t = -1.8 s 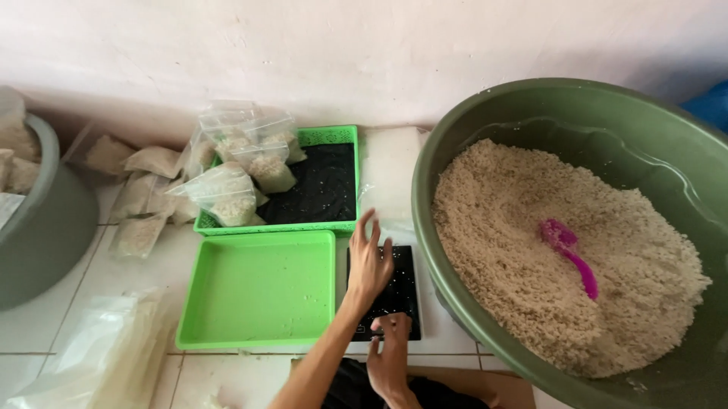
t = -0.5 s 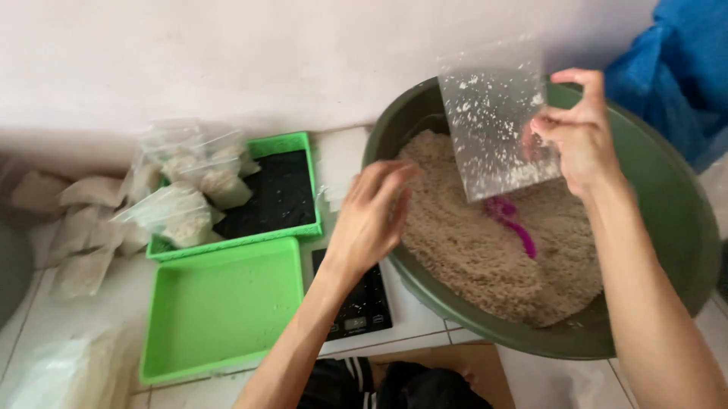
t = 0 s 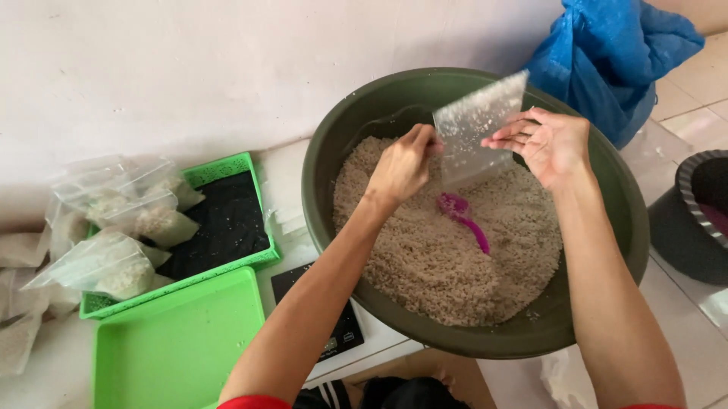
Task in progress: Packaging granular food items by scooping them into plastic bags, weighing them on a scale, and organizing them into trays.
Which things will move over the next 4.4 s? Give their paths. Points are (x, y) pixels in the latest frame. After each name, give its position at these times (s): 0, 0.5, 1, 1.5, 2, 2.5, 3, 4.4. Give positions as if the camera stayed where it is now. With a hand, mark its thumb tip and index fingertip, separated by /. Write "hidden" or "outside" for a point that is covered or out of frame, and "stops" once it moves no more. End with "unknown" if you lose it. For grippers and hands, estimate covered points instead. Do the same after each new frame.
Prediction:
clear plastic zip bag: (478, 131) (452, 126) (449, 120) (462, 114) (449, 128) (438, 140) (414, 128) (433, 174)
magenta plastic scoop: (464, 218) (464, 218) (464, 218) (464, 218) (464, 218) (464, 218) (469, 184) (512, 157)
left hand: (432, 149)/(431, 148) (415, 136)/(412, 135) (403, 132)/(404, 134) (398, 151)/(397, 109) (465, 172)/(429, 100) (459, 186)/(419, 99) (434, 149)/(396, 91) (469, 206)/(451, 131)
right hand: (536, 103)/(510, 115) (487, 115)/(483, 97) (471, 148)/(486, 107) (482, 145)/(480, 140) (476, 151)/(470, 139) (447, 162)/(443, 167) (478, 194)/(489, 192) (542, 137)/(584, 157)

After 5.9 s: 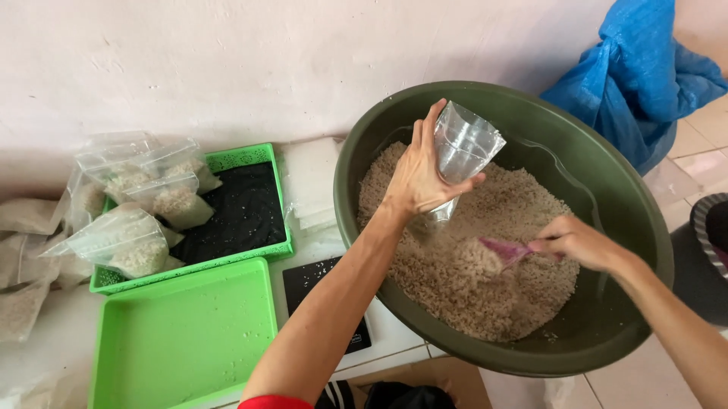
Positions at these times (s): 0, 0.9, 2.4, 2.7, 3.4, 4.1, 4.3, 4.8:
clear plastic zip bag: (457, 159) (474, 179) (450, 145) (455, 156) (463, 171) (458, 173) (456, 169) (444, 158)
magenta plastic scoop: (504, 251) (521, 159) (468, 247) (487, 255) (558, 154) (526, 137) (527, 193) (463, 224)
left hand: (486, 178)/(441, 99) (473, 209)/(470, 132) (469, 165)/(441, 99) (468, 177)/(445, 110) (459, 198)/(451, 132) (458, 197)/(454, 142) (458, 189)/(451, 137) (453, 164)/(433, 119)
right hand: (533, 245)/(549, 265) (548, 139)/(579, 158) (500, 243)/(517, 247) (496, 248)/(527, 261) (614, 140)/(636, 177) (576, 117)/(582, 134) (554, 169)/(558, 187) (495, 214)/(502, 224)

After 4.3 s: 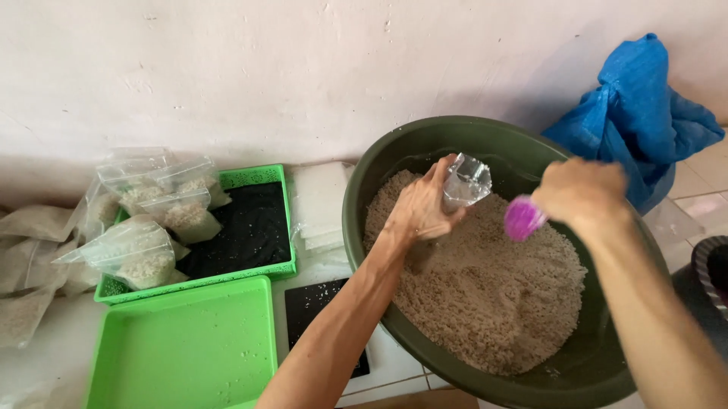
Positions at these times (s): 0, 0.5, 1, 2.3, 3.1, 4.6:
clear plastic zip bag: (458, 191) (447, 180) (450, 189) (456, 201) (510, 146) (477, 129)
magenta plastic scoop: (526, 216) (463, 245) (515, 180) (474, 260) stops
left hand: (460, 210)/(455, 161) (456, 186)/(438, 143) (459, 206)/(439, 154) (480, 209)/(461, 162) (454, 190)/(461, 158) (486, 196)/(459, 145)
right hand: (552, 194)/(556, 211) (495, 236)/(503, 246) (554, 195)/(555, 213) (446, 256)/(439, 225) (511, 181)/(512, 172) (489, 203)/(492, 176)

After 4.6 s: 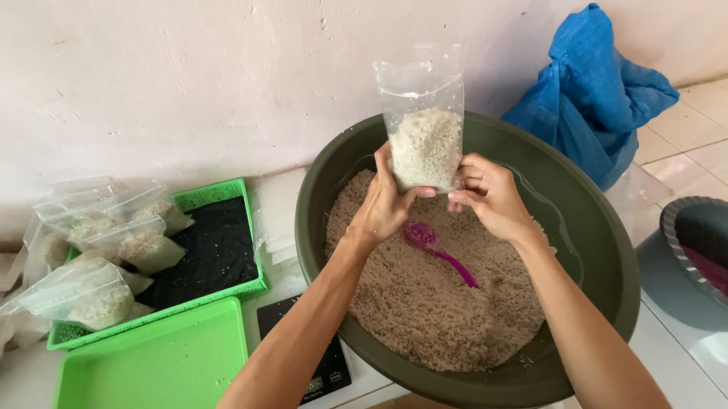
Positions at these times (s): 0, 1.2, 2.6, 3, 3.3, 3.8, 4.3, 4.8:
clear plastic zip bag: (423, 123) (432, 182) (417, 203) (423, 207) (418, 192) (415, 202) (435, 171) (412, 176)
left hand: (439, 192)/(405, 142) (408, 167)/(406, 170) (399, 185)/(396, 184) (417, 204)/(412, 204) (392, 177)/(394, 179) (379, 175)/(380, 166) (456, 218)/(414, 152) (415, 212)/(388, 169)
right hand: (447, 197)/(447, 169) (427, 208)/(441, 177) (457, 192)/(460, 189) (442, 199)/(445, 193) (453, 181)/(456, 183) (455, 163)/(463, 170) (455, 164)/(465, 173) (439, 255)/(447, 254)

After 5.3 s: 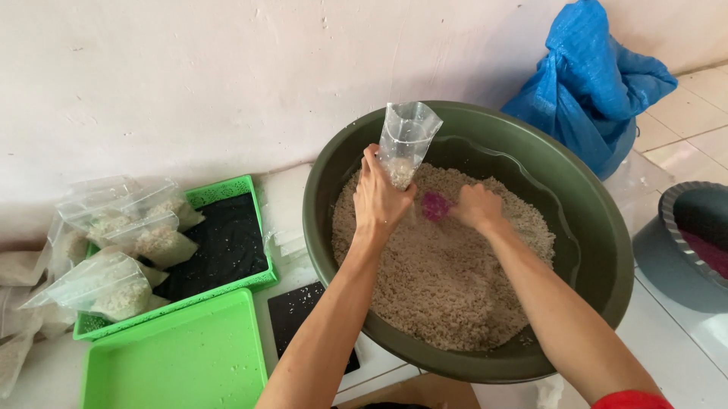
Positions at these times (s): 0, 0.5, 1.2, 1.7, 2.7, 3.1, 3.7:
clear plastic zip bag: (405, 148) (421, 157) (427, 175) (419, 166) (418, 169) (429, 172) (434, 162)
magenta plastic scoop: (440, 208) (435, 209) (478, 150) (489, 133) (491, 169) (481, 136) (461, 236)
left hand: (410, 186)/(380, 149) (415, 197)/(392, 154) (407, 211)/(392, 166) (406, 202)/(389, 171) (410, 207)/(393, 175) (407, 204)/(396, 173) (444, 192)/(407, 150)
right hand: (451, 213)/(468, 216) (462, 205)/(457, 210) (516, 162)/(517, 165) (529, 153)/(528, 157) (527, 179)/(538, 186) (523, 154)/(531, 160) (453, 229)/(436, 166)

